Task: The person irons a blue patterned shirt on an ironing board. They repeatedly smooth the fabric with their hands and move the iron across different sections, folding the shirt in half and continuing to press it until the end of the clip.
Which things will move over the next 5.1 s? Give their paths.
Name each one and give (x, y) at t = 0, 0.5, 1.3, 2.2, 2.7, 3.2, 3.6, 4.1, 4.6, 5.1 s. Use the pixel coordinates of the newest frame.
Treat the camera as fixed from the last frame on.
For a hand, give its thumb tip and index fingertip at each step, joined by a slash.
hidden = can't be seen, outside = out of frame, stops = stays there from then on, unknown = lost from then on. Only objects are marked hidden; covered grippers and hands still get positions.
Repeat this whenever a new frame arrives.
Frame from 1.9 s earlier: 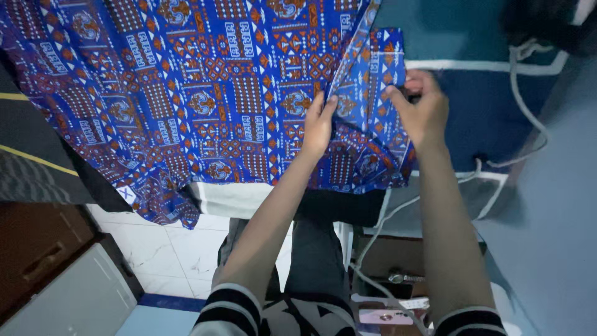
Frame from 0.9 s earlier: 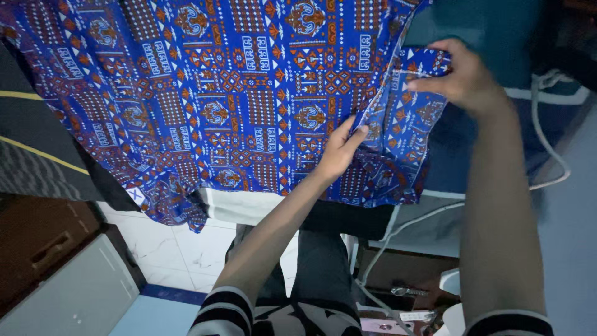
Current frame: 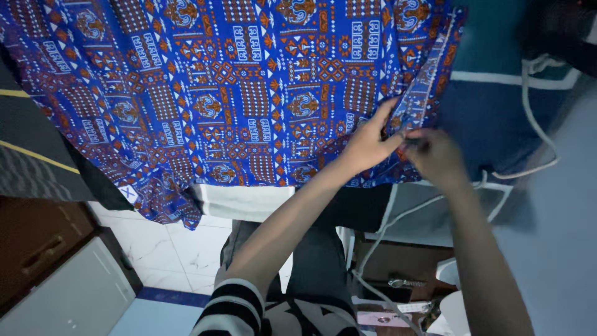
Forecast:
blue patterned shirt: (229, 65) (238, 73) (240, 73) (231, 69) (225, 66) (228, 72) (237, 76) (241, 70) (234, 72) (223, 64)
left hand: (402, 135)/(396, 96) (385, 154)/(377, 132) (302, 189)/(306, 183) (319, 186)/(325, 138) (321, 198)/(331, 169) (331, 199)/(356, 178) (352, 210)/(377, 196) (262, 178)/(260, 169) (269, 179)/(272, 167) (291, 162)/(279, 115)
right hand: (407, 139)/(415, 127) (410, 176)/(408, 187) (407, 197)/(411, 201) (473, 23)/(480, 31) (462, 44)/(471, 30) (434, 89)/(454, 84) (452, 107)/(462, 110) (400, 186)/(421, 165) (435, 121)/(451, 108) (443, 6)/outside

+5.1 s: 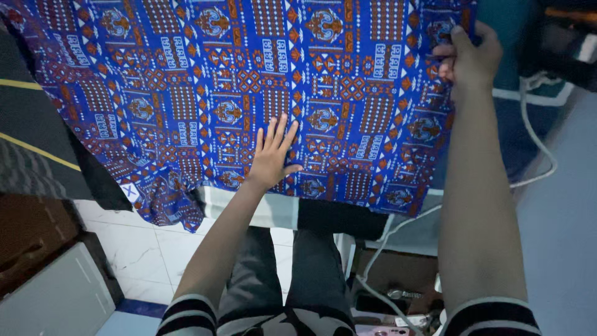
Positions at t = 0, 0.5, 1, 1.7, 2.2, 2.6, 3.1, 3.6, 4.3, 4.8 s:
blue patterned shirt: (250, 70) (265, 82) stops
black and silver corded iron: (563, 42) (563, 42) (576, 42) (424, 115) (413, 116) (504, 83) (399, 163) (428, 210) (347, 118) (328, 156)
left hand: (302, 171)/(294, 124) (304, 171)/(295, 124) (326, 177)/(327, 138) (310, 173)/(281, 132) (310, 175)/(282, 136) (307, 172)/(279, 137) (292, 183)/(272, 155) (271, 186)/(233, 171) (223, 179)/(225, 166) (219, 178)/(221, 168)
right hand: (459, 32)/(466, 26) (493, 57)/(516, 57) outside/(586, 45) (400, 127)/(431, 119) (389, 133)/(419, 124) (479, 99)/(520, 97) (378, 193)/(393, 176) (399, 231)/(404, 203) (313, 148)/(330, 125) (293, 178)/(298, 159)

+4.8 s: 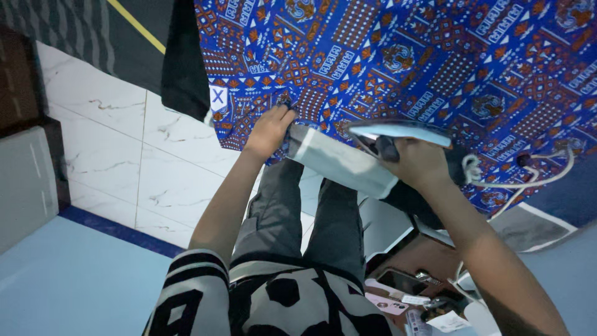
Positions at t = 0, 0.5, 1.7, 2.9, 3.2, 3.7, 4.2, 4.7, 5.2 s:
blue patterned shirt: (434, 47) (434, 47) (434, 47) outside outside outside outside outside outside
black and silver corded iron: (403, 143) (384, 139) (429, 87) outside outside (296, 36) (272, 42) (266, 38) (329, 76)
left hand: (284, 125)/(293, 115) (283, 122)/(288, 118) (237, 97)/(225, 83) (202, 54)/(210, 61) (199, 53)/(208, 62) (210, 79)/(216, 84) (211, 75)/(216, 83) (212, 73)/(218, 81) (206, 77)/(207, 82)
right hand: (382, 156)/(395, 139) (362, 161)/(377, 146) (422, 99)/(441, 96) outside outside (289, 52)/(314, 40) (263, 57)/(289, 43) (257, 59)/(280, 44) (315, 89)/(339, 85)

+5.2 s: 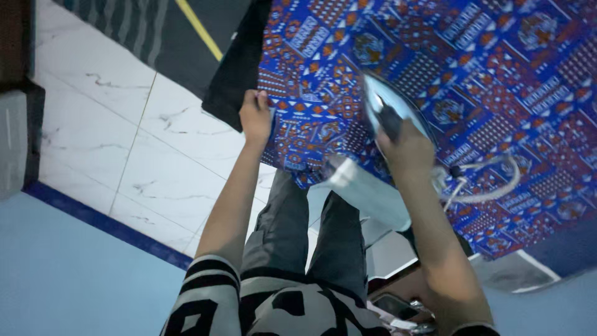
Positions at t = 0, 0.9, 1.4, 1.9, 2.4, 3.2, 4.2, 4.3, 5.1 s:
blue patterned shirt: (429, 51) (563, 129) (563, 129) (563, 129) (563, 129) (563, 129) (495, 117) (495, 123) (545, 134)
black and silver corded iron: (394, 119) (467, 176) (537, 233) outside outside outside hidden hidden hidden
left hand: (264, 90)/(262, 94) (386, 142)/(390, 125) (432, 162)/(447, 144) (482, 165)/(500, 150) (515, 168)/(535, 153) (509, 169)/(526, 156) (277, 137)/(270, 119) (279, 138)/(267, 121) (316, 42)/(324, 51)
right hand: (379, 129)/(401, 129) (454, 182)/(468, 186) (551, 233)/(552, 244) outside outside outside (438, 203)/(423, 199) (451, 209)/(442, 202) (540, 216)/(542, 211)

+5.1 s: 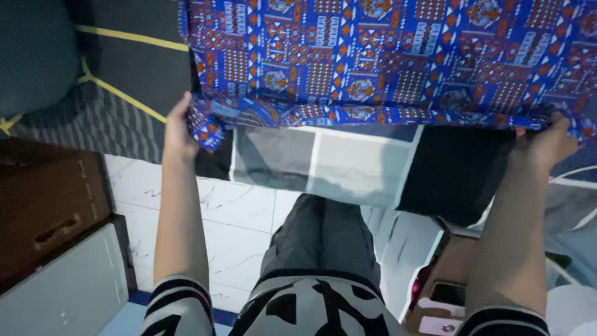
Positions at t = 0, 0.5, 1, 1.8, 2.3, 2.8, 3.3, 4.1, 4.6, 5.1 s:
blue patterned shirt: (392, 42) (399, 13) outside outside outside outside outside (367, 7) (377, 6) (410, 12)
left hand: (188, 92)/(204, 93) (170, 16)/(188, 12) (236, 76)/(204, 56) (220, 89)/(216, 93) (212, 94)/(210, 96) (206, 82)/(190, 73) (206, 69)/(202, 79) (316, 92)/(323, 76) (311, 60)/(307, 50) (350, 103)/(357, 78)
right hand: (556, 113)/(560, 106) (560, 82)/(567, 74) (470, 63)/(518, 36) (301, 5)/outside outside outside outside (368, 96)/(385, 73) (382, 100)/(406, 73) (527, 88)/(573, 75)

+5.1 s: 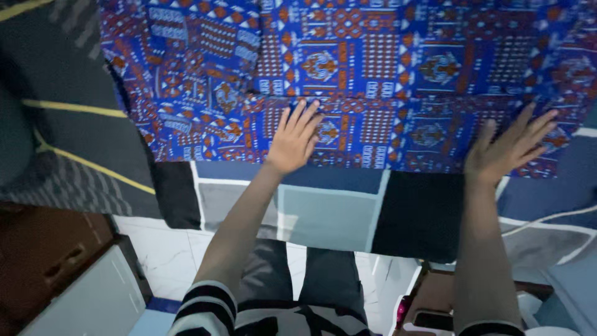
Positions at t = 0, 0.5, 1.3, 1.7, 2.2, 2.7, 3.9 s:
black and silver corded iron: hidden outside outside (499, 168) (500, 156) (578, 130) (490, 125)
left hand: (314, 136)/(318, 113) (339, 150)/(320, 106) (340, 148)/(330, 109) (340, 155)/(324, 108) (340, 155)/(322, 109) (335, 149)/(322, 110) (323, 146)/(311, 107)
right hand: (478, 119)/(522, 105) (534, 128)/(573, 114) outside (470, 181)/(498, 171) (473, 172)/(500, 168) (561, 141)/outside (483, 135)/(516, 131)

